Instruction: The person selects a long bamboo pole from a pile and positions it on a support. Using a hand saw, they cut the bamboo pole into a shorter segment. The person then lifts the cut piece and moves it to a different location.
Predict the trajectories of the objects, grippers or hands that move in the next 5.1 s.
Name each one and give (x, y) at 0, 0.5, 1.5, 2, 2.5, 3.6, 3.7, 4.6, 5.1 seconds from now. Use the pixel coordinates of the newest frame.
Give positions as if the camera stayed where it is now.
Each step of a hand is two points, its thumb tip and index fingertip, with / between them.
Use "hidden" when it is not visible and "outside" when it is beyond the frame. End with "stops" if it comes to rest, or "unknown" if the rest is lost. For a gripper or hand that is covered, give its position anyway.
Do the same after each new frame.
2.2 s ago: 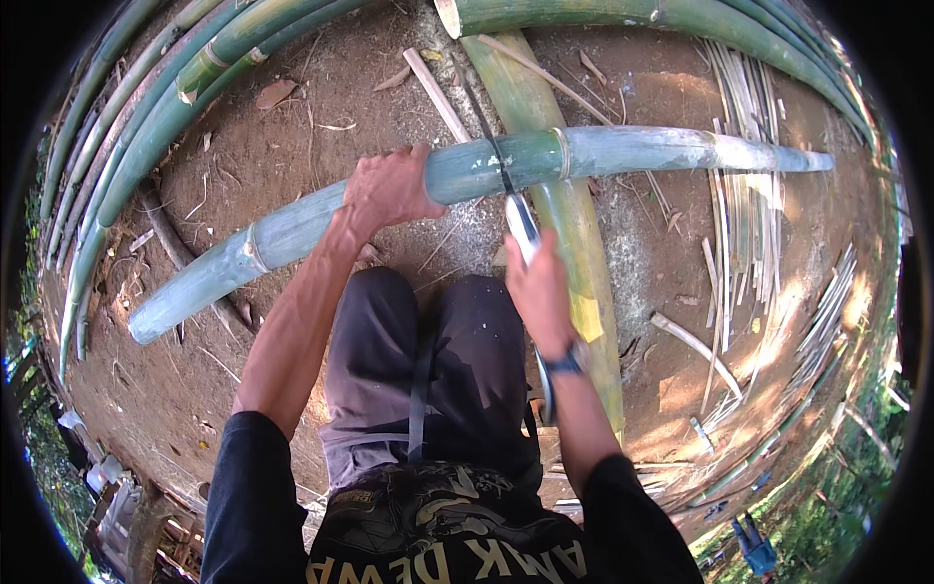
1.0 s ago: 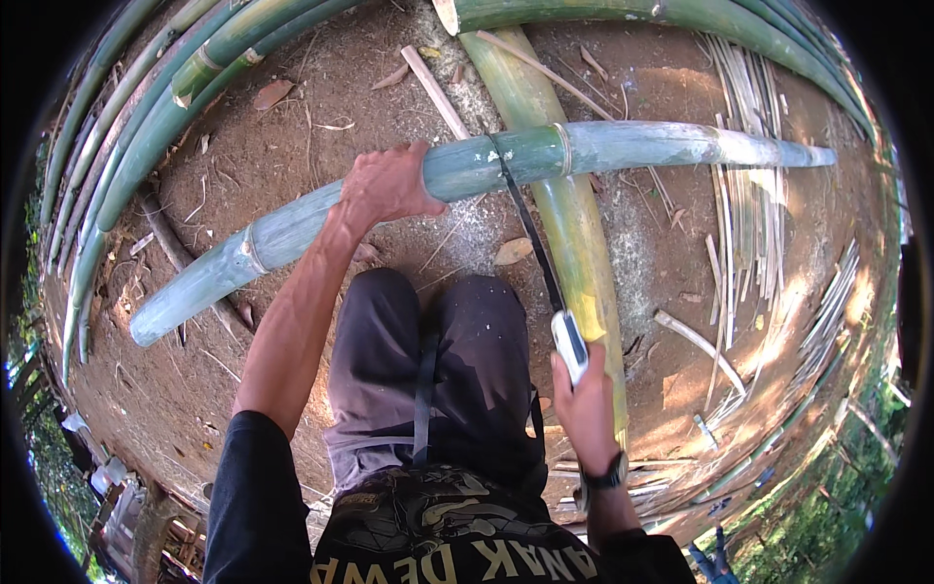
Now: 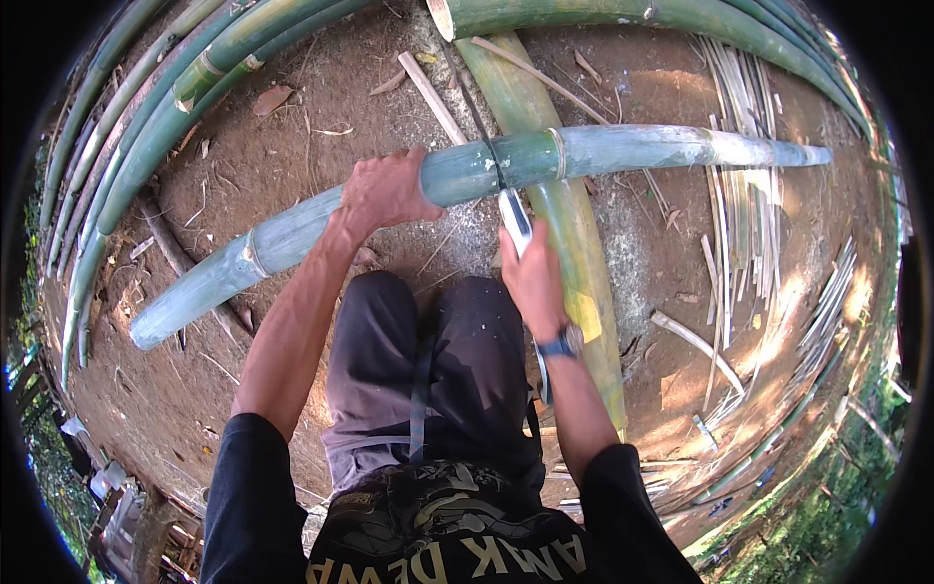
hand saw with white handle: (506, 191) (497, 177) (516, 257) (536, 302) (552, 339) (506, 194) (497, 179) (500, 179) (501, 190)
right hand: (508, 253)/(530, 255) (501, 234)/(526, 235) (520, 301)/(542, 295) (531, 332)/(551, 324) (539, 372)/(559, 361) (507, 254)/(531, 247) (497, 234)/(522, 230) (503, 240)/(527, 240) (505, 250)/(526, 249)

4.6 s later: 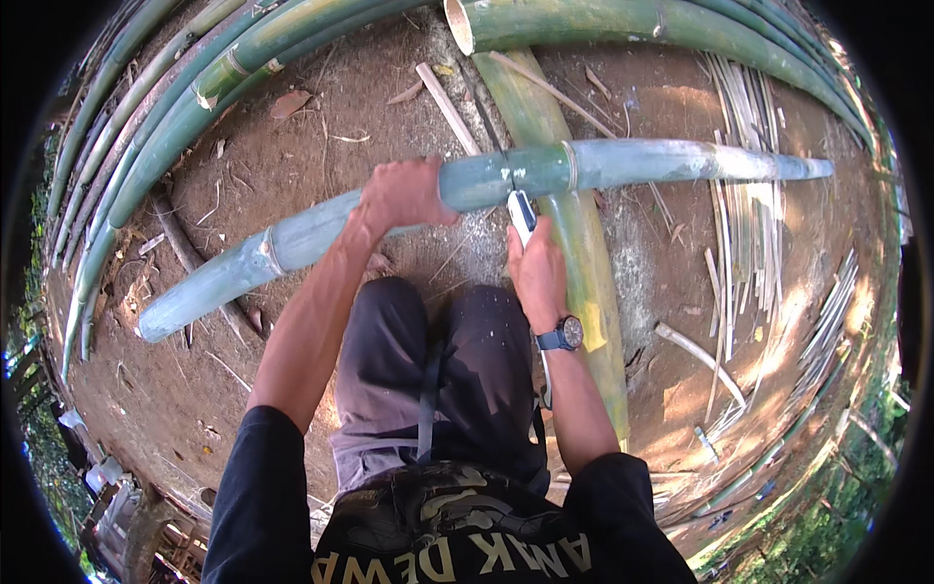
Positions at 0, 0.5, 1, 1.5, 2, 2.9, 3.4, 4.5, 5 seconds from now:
hand saw with white handle: (517, 193) (518, 204) (528, 255) (540, 293) (558, 332) (547, 318) (561, 344) (529, 240) (523, 220)
right hand: (518, 252)/(541, 252) (519, 262)/(540, 261) (529, 300)/(550, 298) (535, 324)/(557, 316) (550, 355)/(568, 347) (540, 344)/(560, 334) (549, 368)/(567, 362) (530, 291)/(551, 294) (520, 273)/(541, 272)

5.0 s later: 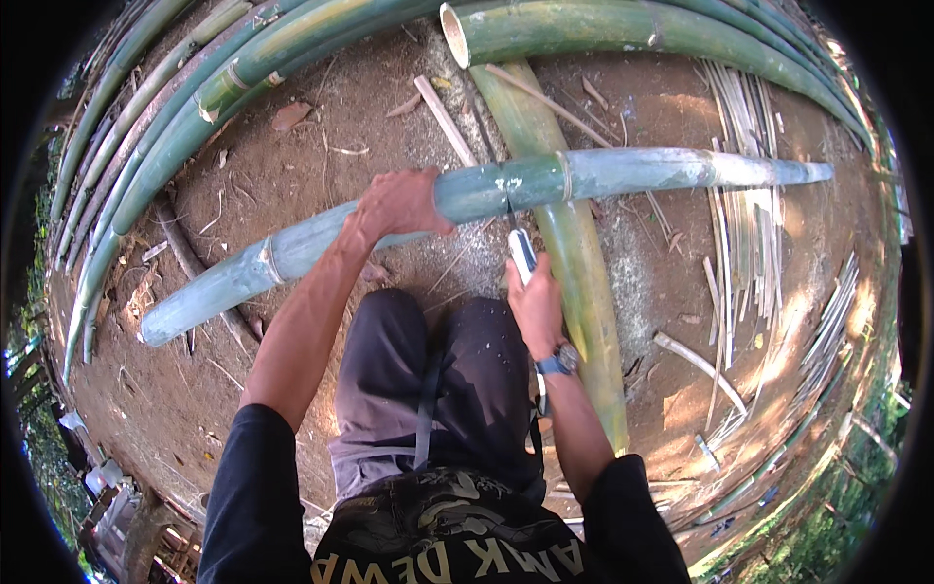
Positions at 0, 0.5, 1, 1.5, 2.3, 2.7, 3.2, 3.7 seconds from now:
hand saw with white handle: (517, 231) (551, 352) (578, 429) (545, 308) (549, 340) (532, 317) (546, 345) (541, 311)
right hand: (513, 282)/(535, 281) (555, 368)/(570, 372) (568, 461)/(584, 449) (541, 348)/(560, 330) (543, 365)/(562, 357) (524, 338)/(542, 338) (534, 363)/(555, 368) (528, 334)/(549, 339)

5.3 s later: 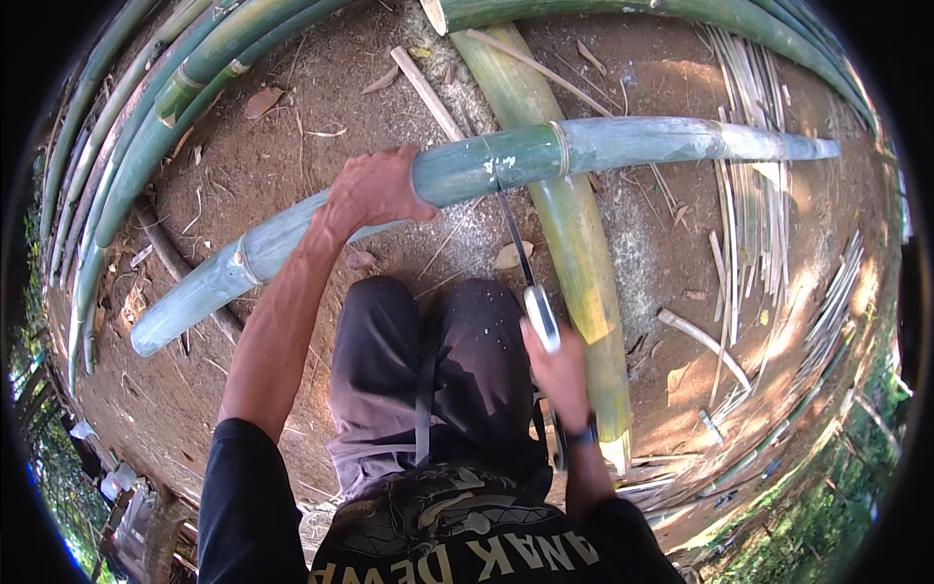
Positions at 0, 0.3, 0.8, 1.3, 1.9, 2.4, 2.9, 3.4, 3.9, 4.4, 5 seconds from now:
blue-green bamboo pole: (520, 156) (534, 157) (524, 157) (521, 155) (526, 154) (538, 155) (535, 158) (533, 156) (525, 157) (521, 155) (515, 154)
hand saw with white handle: (531, 286) (518, 208) (526, 253) (550, 324) (541, 284) (521, 210) (512, 195) (514, 205) (521, 240) (537, 301) (552, 338)
right hand: (524, 308)/(530, 314) (507, 243)/(517, 262) (516, 297)/(528, 314) (538, 359)/(546, 352) (535, 325)/(541, 330) (519, 267)/(530, 280) (503, 240)/(513, 255) (507, 250)/(517, 267) (513, 293)/(521, 308) (530, 346)/(535, 353) (541, 376)/(545, 375)

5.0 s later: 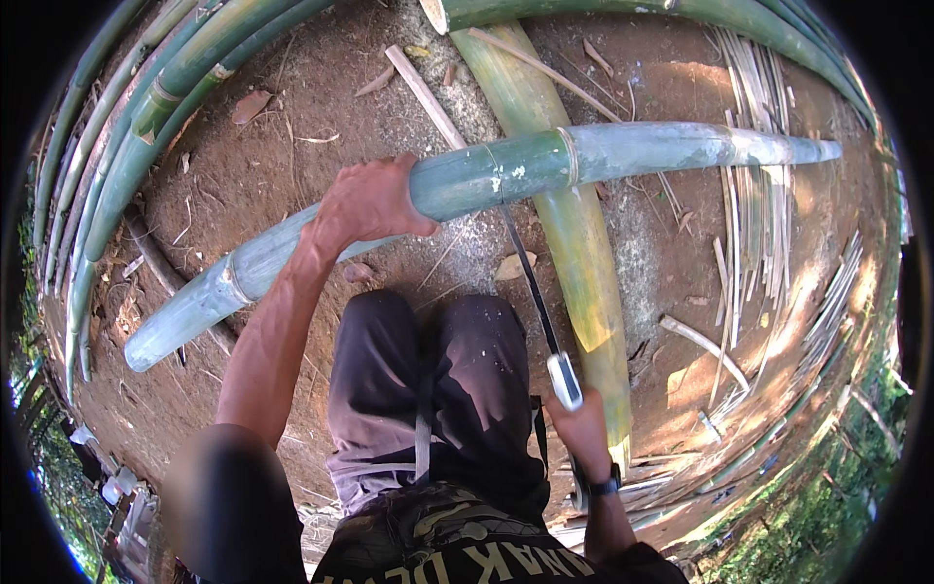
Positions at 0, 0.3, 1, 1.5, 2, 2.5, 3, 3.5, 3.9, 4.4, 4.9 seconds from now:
blue-green bamboo pole: (522, 165) (529, 164) (540, 164) (548, 165) (543, 170) (538, 170) (529, 167) (526, 165) (528, 166) (525, 161) (527, 168)
hand saw with white handle: (556, 353) (539, 303) (523, 237) (524, 223) (520, 220) (519, 228) (526, 270) (542, 333) (520, 265) (538, 324) (553, 357)
left hand: (428, 228)/(410, 171) (434, 224)/(417, 165) (442, 228)/(424, 167) (451, 221)/(433, 163) (447, 223)/(427, 163) (440, 231)/(423, 172) (432, 235)/(414, 175) (430, 221)/(412, 163) (433, 229)/(415, 171) (430, 215)/(412, 161) (431, 229)/(408, 171)
right hand: (545, 393)/(549, 390) (530, 352)/(538, 356) (517, 278)/(525, 293) (516, 263)/(523, 273) (510, 263)/(519, 276) (509, 277)/(517, 289) (521, 324)/(529, 333) (535, 375)/(536, 374) (516, 319)/(522, 327) (530, 363)/(536, 362) (540, 392)/(546, 389)

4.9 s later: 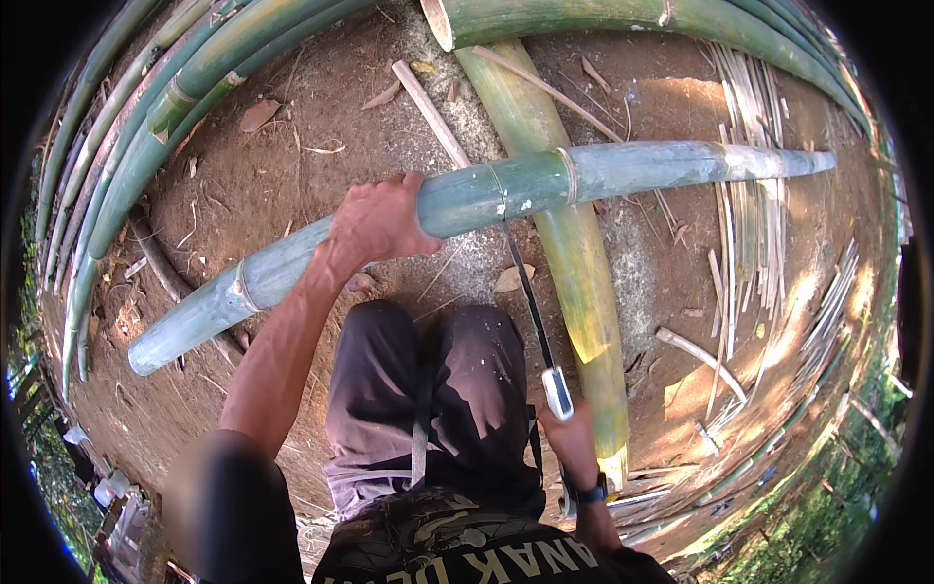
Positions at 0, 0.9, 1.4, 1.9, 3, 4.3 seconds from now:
hand saw with white handle: (550, 368) (547, 368) (510, 237) (542, 353) (530, 309) (545, 375)
left hand: (433, 242)/(411, 186) (433, 243)/(416, 183) (393, 258)/(378, 183) (321, 283)/(308, 221) stops
right hand: (538, 402)/(544, 399) (532, 389)/(536, 386) (507, 280)/(512, 286) (538, 392)/(542, 395) (526, 348)/(532, 355) (535, 408)/(538, 409)

